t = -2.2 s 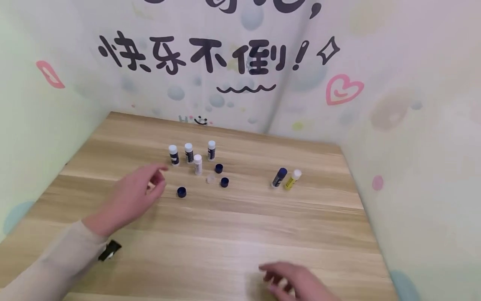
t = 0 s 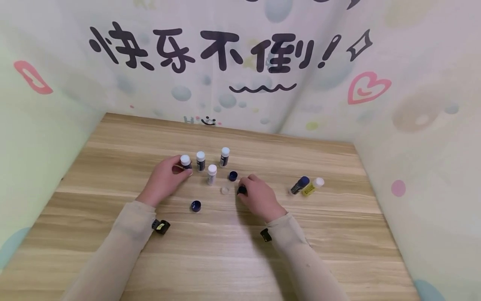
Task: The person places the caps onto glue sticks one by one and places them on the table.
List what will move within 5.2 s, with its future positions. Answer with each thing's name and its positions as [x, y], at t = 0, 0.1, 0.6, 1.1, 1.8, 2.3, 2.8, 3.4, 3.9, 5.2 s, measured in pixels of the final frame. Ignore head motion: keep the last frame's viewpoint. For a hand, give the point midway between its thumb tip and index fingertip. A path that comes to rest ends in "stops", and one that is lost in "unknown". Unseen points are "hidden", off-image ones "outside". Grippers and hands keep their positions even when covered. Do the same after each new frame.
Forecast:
dark blue glue stick: [186, 164] [186, 164] [185, 161] [193, 149] [201, 151] [217, 158] [224, 166] [223, 169] stops
dark blue cap: [242, 190] [242, 190] [247, 181] [253, 160] [256, 157] [249, 155] [247, 154] [242, 157] [240, 158] [237, 159]
left hand: [190, 167] [190, 167] [191, 164] [198, 155] [206, 156] [221, 164] [228, 169] stops
right hand: [238, 191] [238, 191] [243, 180] [250, 159] [252, 155] [253, 156] [251, 155] [245, 156] [243, 158] [241, 161]

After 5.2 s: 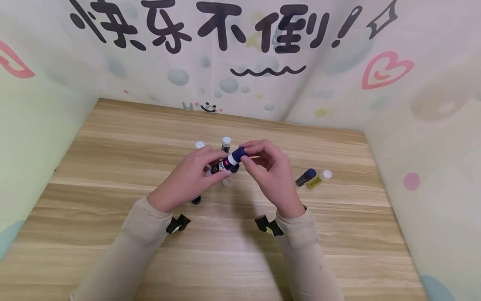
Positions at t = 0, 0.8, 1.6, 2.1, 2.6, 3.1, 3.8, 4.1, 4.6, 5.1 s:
dark blue glue stick: [222, 166] [221, 166] [222, 166] [223, 166] [223, 166] [224, 166] [228, 166] [230, 167] [247, 172] [281, 184]
dark blue cap: [238, 154] [237, 154] [236, 156] [235, 157] [236, 157] [235, 159] [238, 156] [240, 158] [258, 160] [292, 176]
left hand: [231, 167] [231, 166] [231, 166] [232, 168] [232, 167] [233, 169] [235, 172] [236, 171] [228, 165] [190, 173]
right hand: [243, 156] [241, 157] [239, 158] [239, 158] [236, 156] [235, 158] [231, 155] [233, 156] [251, 159] [285, 175]

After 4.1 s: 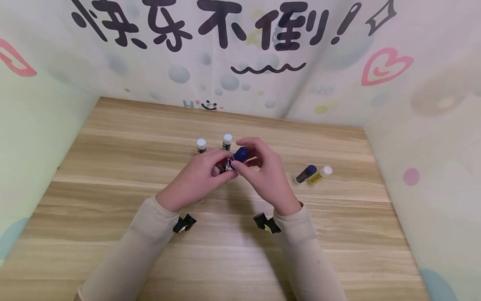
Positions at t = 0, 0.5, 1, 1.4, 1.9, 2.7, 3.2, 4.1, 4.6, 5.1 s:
dark blue glue stick: [231, 164] [247, 169] [281, 180] [299, 187] [308, 187] stops
dark blue cap: [241, 155] [259, 157] [292, 172] [308, 180] [316, 181] stops
left hand: [237, 168] [229, 162] [192, 170] [188, 176] [192, 174] [196, 173] [202, 163] [216, 162] stops
right hand: [234, 153] [252, 156] [286, 172] [302, 180] [312, 180] [312, 182] [318, 177] [248, 176] [241, 177] [238, 177]

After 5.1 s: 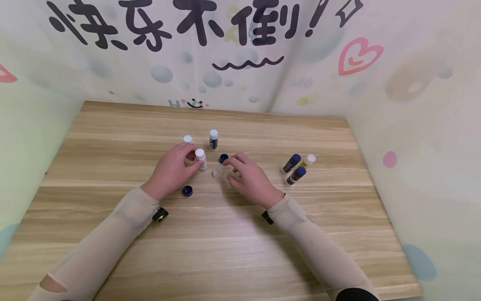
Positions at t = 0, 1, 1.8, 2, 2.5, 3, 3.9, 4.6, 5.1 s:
clear plastic cap: [216, 173] [214, 174] [220, 176] [221, 175] [227, 165] [230, 156] [223, 148] [219, 149] [217, 151]
right hand: [225, 170] [214, 176] [221, 180] [223, 180] [226, 167] [228, 156] [223, 149] [219, 150] [216, 152]

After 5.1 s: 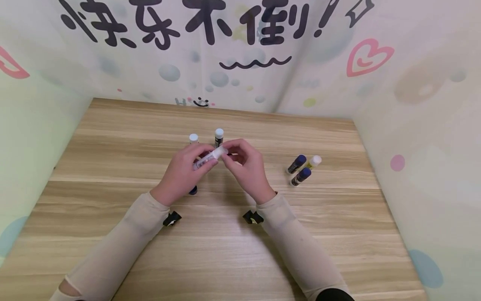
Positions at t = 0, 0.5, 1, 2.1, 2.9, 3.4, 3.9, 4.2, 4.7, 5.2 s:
white glue stick: [209, 159] [209, 159] [209, 159] [208, 161] [212, 159] [214, 159] [222, 160] [243, 162] [312, 155] [332, 172]
clear plastic cap: [222, 150] [222, 152] [221, 153] [219, 155] [220, 154] [221, 154] [227, 155] [253, 151] [330, 147] [343, 168]
right hand: [222, 151] [220, 151] [220, 152] [218, 154] [218, 153] [217, 153] [223, 154] [249, 151] [326, 146] [339, 165]

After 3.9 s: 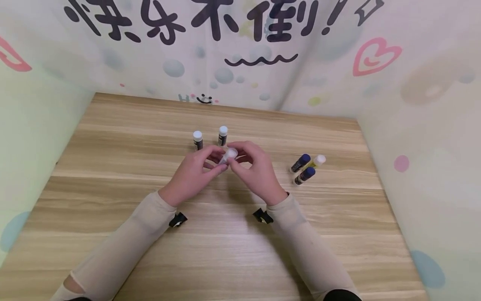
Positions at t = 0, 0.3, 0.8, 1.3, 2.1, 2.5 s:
white glue stick: [226, 158] [248, 161] [319, 155] [337, 172] [318, 176] [318, 175]
clear plastic cap: [232, 153] [259, 150] [337, 148] [348, 168] [326, 173] [324, 172]
right hand: [228, 153] [254, 150] [333, 146] [344, 165] [322, 171] [321, 171]

